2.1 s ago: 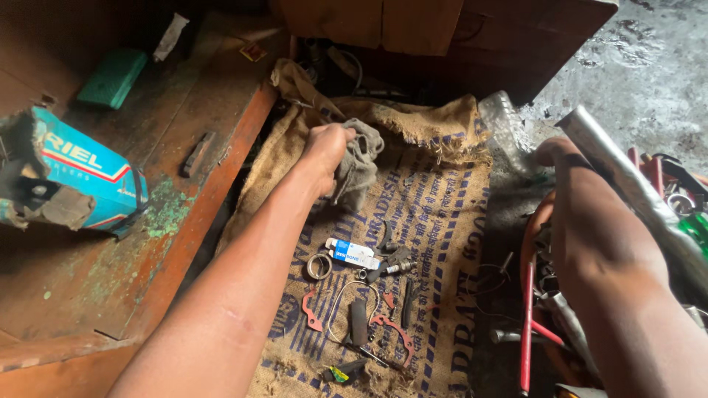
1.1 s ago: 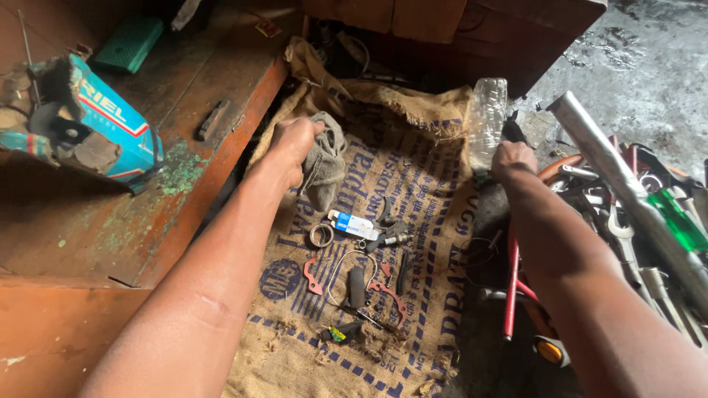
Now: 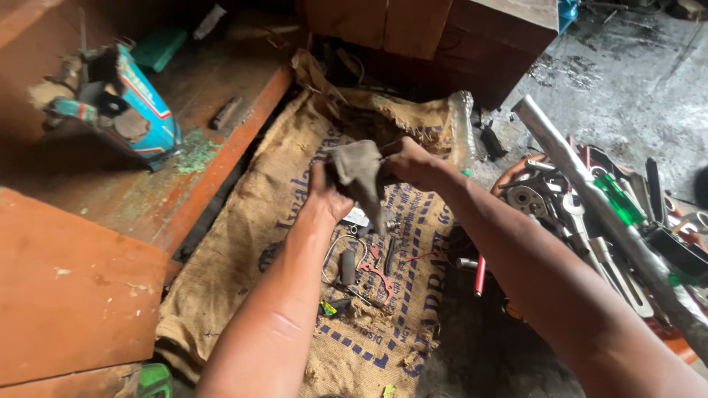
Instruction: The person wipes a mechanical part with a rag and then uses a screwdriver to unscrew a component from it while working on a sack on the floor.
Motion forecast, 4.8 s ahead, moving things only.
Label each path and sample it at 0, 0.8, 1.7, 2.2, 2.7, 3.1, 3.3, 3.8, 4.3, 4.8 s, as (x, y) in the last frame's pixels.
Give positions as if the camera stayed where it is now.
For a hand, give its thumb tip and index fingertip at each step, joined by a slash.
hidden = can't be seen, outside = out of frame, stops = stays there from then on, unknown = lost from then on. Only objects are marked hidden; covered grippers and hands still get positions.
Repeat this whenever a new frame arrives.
grey rag: (360, 175) (336, 163) (323, 170) (312, 171) (321, 177) (308, 188) (314, 179) (336, 174) (314, 162) (336, 172)
small steel spanner: (387, 160) (351, 159) hidden hidden (349, 172) (389, 155) (378, 151) (353, 155) (333, 145) (364, 147)
left hand: (321, 151)/(349, 158) (314, 147)/(327, 152) (322, 137)/(303, 148) (308, 147)/(296, 148) (329, 174)/(321, 170) (305, 164)/(306, 164) (307, 151)/(317, 162) (337, 159)/(338, 160) (320, 163)/(321, 151) (318, 157)/(327, 160)
right hand: (384, 166)/(379, 157) (345, 165)/(345, 169) (342, 181)/(342, 186) (337, 181)/(336, 190) (357, 174)/(360, 183) (375, 164)/(378, 166) (366, 159)/(365, 168) (357, 160)/(348, 163) (328, 153)/(328, 161) (360, 144)/(352, 163)

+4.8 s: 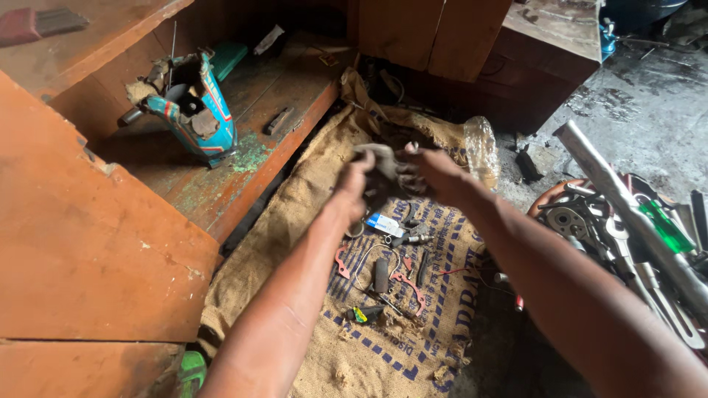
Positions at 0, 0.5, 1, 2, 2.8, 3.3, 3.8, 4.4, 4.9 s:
grey rag: (381, 175) (387, 181) (365, 199) (364, 198) (366, 197) (396, 201) (392, 198) (391, 203) (387, 202)
left hand: (366, 159)/(373, 163) (377, 167)/(379, 182) (351, 175)/(356, 178) (355, 167)/(368, 175) (353, 172)/(365, 180) (393, 173)/(398, 182) (383, 179)/(389, 181) (384, 183)/(386, 184) (376, 180)/(387, 186)
right hand: (407, 149)/(397, 166) (390, 177)/(402, 180) (573, 198)/(574, 204) (488, 243)/(483, 237) (446, 184)/(447, 186) (402, 174)/(401, 169) (399, 183)/(400, 176) (388, 174)/(392, 170) (398, 172)/(388, 168)

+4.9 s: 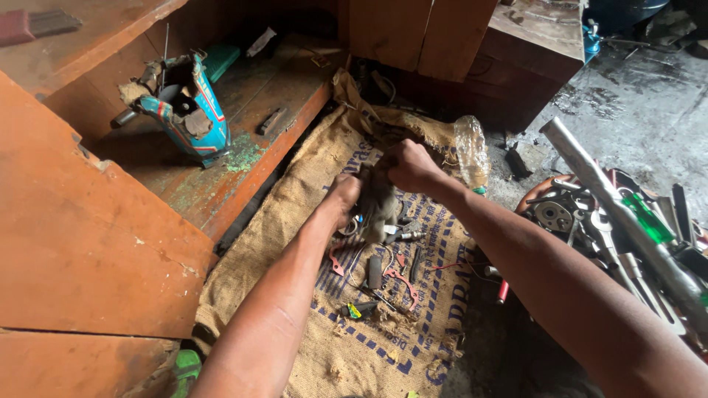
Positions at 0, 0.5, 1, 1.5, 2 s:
left hand: (367, 178)/(378, 183) (377, 173)/(384, 189) (370, 155)/(385, 178) (378, 172)/(381, 170) (376, 161)/(382, 162)
right hand: (388, 169)/(378, 166) (388, 180)/(383, 170) (397, 165)/(390, 166) (389, 174)/(385, 170) (397, 162)/(392, 161)

